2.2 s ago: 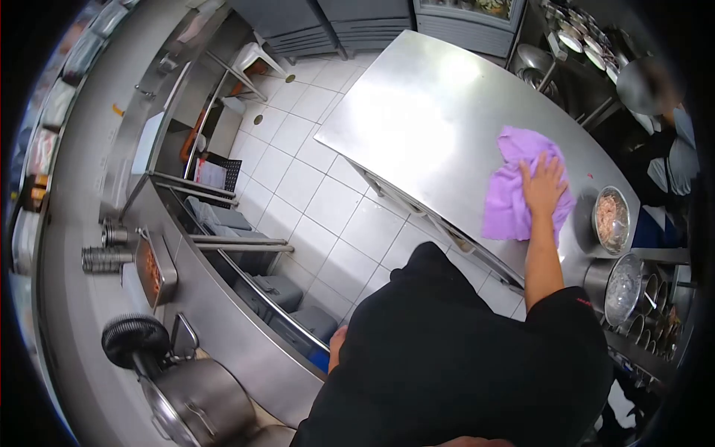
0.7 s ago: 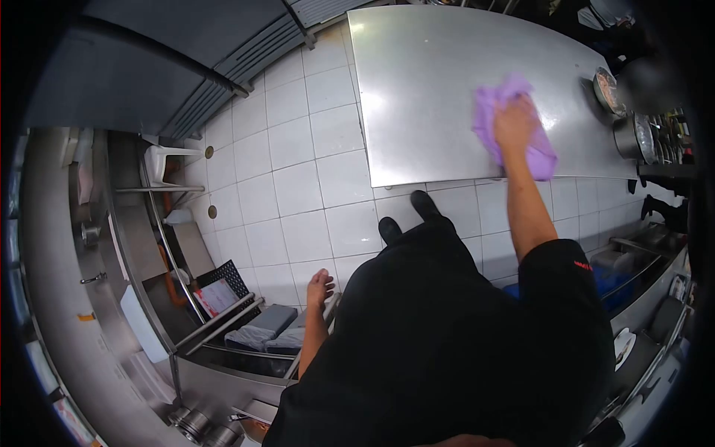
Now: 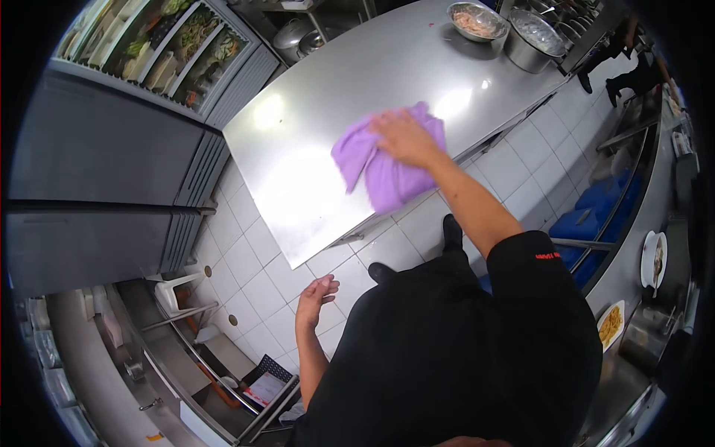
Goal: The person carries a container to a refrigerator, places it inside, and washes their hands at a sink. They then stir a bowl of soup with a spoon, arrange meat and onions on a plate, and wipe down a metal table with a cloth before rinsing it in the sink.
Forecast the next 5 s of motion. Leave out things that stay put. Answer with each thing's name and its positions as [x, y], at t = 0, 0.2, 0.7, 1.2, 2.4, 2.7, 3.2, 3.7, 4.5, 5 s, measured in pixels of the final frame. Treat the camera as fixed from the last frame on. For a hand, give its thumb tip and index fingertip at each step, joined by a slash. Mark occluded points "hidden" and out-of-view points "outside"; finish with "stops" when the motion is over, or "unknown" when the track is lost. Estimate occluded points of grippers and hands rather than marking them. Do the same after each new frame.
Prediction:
purple cloth: [388, 159] [411, 132] [418, 107] [436, 18] [484, 84] [481, 100] [487, 84] [524, 51] [484, 117] [386, 78]
steel bowl of minced meat: [476, 22] [476, 22] [474, 24] [513, 91] [465, 17] stops
steel pot topped with a floury bowl: [533, 41] [533, 41] [533, 41] [533, 41] [533, 41] [533, 41] [539, 44] [624, 128] [544, 49] [532, 41]
left hand: [327, 280]/[332, 278] [381, 202]/[370, 191] [446, 115]/[414, 86] [449, 20]/[442, 7] [494, 99]/[499, 86] [484, 120]/[486, 101] [492, 87]/[479, 72] [539, 56]/[525, 38] [480, 134]/[477, 115] [387, 60]/[366, 57]
right hand: [374, 145]/[367, 123] [394, 96]/[392, 71] [480, 45]/[485, 39] [535, 128]/[537, 116] [469, 39]/[474, 32] [547, 80]/[551, 72] [551, 66]/[558, 63] [627, 156]/[634, 155] [556, 69]/[562, 67] [570, 113]/[571, 99]

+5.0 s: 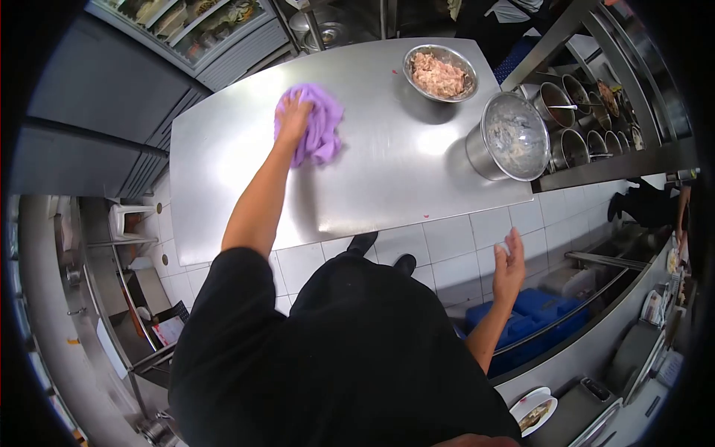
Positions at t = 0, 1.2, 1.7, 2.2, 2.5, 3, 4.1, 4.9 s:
purple cloth: [311, 124] [230, 193] [230, 180] [192, 159] [192, 156] [219, 119] [209, 252] [179, 237]
left hand: [315, 107]/[305, 93] [236, 179]/[236, 164] [249, 163]/[248, 147] [178, 135]/[170, 134] [178, 134]/[171, 134] [226, 90]/[220, 82] [219, 261]/[218, 248] [162, 300]/[165, 285]
right hand: [498, 248]/[513, 231] [414, 286]/[420, 276] [342, 174]/[347, 145] [397, 75]/[405, 74] [390, 80]/[397, 79] [436, 309]/[441, 309] [382, 311]/[383, 311] [159, 223]/[163, 202]

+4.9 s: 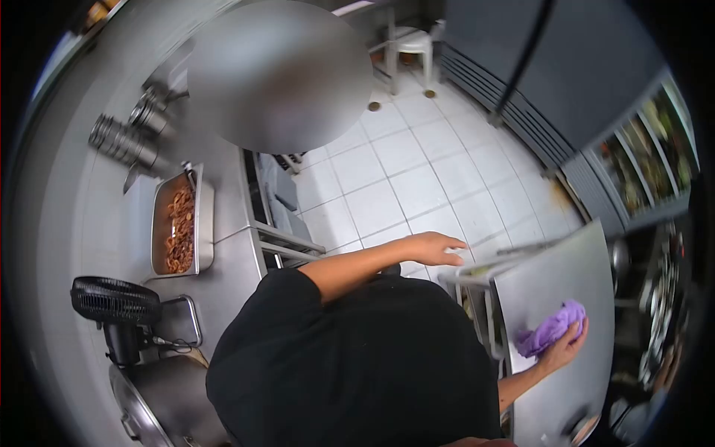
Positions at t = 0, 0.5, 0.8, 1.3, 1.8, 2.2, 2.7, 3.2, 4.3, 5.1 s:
purple cloth: [551, 329] [551, 249] [469, 101] [290, 24] outside [301, 8] [311, 6] [309, 4] outside [314, 10]
left hand: [460, 264]/[464, 246] [388, 169]/[388, 168] [367, 95]/[364, 98] [280, 34]/[295, 31] outside/[277, 10] [301, 4]/[299, 8] [298, 1]/[296, 4] [297, 1]/[298, 3] outside [300, 9]/[306, 9]
right hand: [575, 321]/[585, 316] [558, 231]/[565, 230] [472, 91]/[472, 90] [302, 4]/[296, 4] outside outside outside outside outside/[296, 3] outside/[302, 2]

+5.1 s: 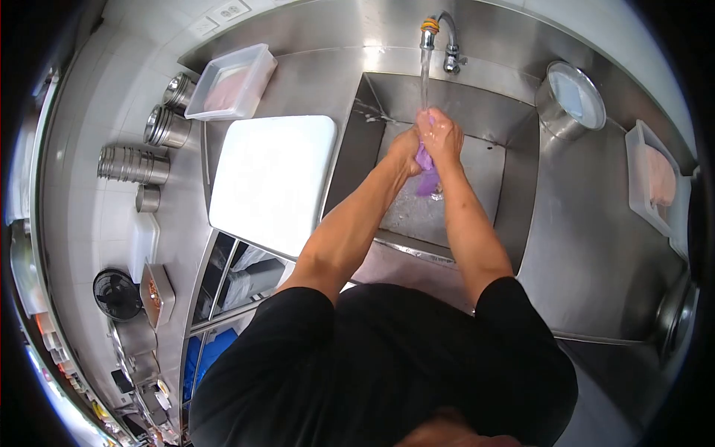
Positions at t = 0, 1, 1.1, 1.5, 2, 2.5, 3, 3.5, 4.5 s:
purple cloth: [426, 164] [429, 146] [428, 145] [399, 100] [412, 134] [410, 122] [419, 150] [421, 128] [441, 125]
left hand: [421, 119]/[435, 126] [424, 112]/[423, 115] [428, 112]/[425, 104] [389, 46]/[380, 52] [406, 120]/[417, 121] [414, 101]/[432, 117] [433, 143]/[429, 135] [430, 132]/[431, 133] [440, 135]/[430, 120]
right hand: [415, 113]/[424, 120] [431, 101]/[433, 94] [419, 101]/[419, 89] [395, 137]/[401, 131] [406, 115]/[413, 100] [442, 144]/[419, 105] [441, 136]/[434, 120] [438, 134]/[429, 98] [475, 96]/[464, 66]

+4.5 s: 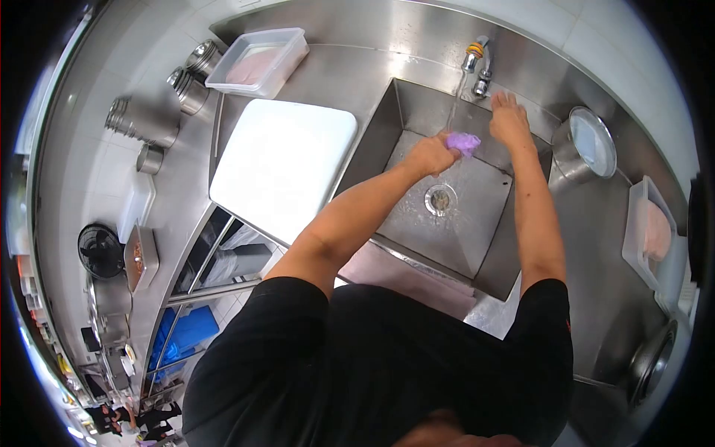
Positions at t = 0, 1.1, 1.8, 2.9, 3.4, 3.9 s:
purple cloth: [460, 144] [442, 166] [446, 188] [265, 310] [203, 358] [176, 354]
left hand: [458, 153]/[450, 137] [443, 180]/[442, 177] [437, 201]/[439, 191] [289, 400]/[282, 395] [242, 399]/[238, 393] [179, 355]/[173, 346]
right hand: [497, 123]/[493, 93] [447, 182]/[447, 147] [442, 193]/[444, 182] [240, 302]/[255, 293] [194, 354]/[200, 346] [165, 357]/[167, 354]

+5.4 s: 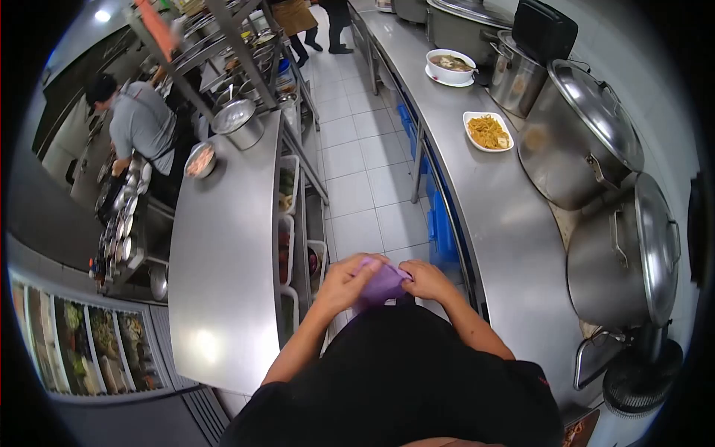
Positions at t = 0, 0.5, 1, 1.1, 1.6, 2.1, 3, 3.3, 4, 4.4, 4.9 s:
purple cloth: [380, 284] [337, 165] [348, 42] [346, 60] [339, 64] [321, 22] [326, 14] [313, 8] [275, 5] [267, 25] [260, 35]
left hand: [377, 264]/[382, 263] [280, 159]/[284, 155] [282, 34]/[286, 36] [308, 59]/[316, 63] [304, 76]/[305, 77] [291, 25]/[287, 25] [297, 14]/[298, 15] [310, 5]/[311, 9] [272, 3]/[271, 9] [277, 9]/[269, 12] [273, 10]/[266, 13]
right hand: [404, 280]/[403, 273] [400, 155]/[396, 152] [388, 30]/[391, 34] [366, 70]/[375, 75] [366, 44]/[368, 48] [353, 7]/[354, 3] outside/[355, 3] [314, 9]/[314, 10] [279, 6]/[272, 5] [263, 21]/[260, 18] [267, 35]/[259, 34]

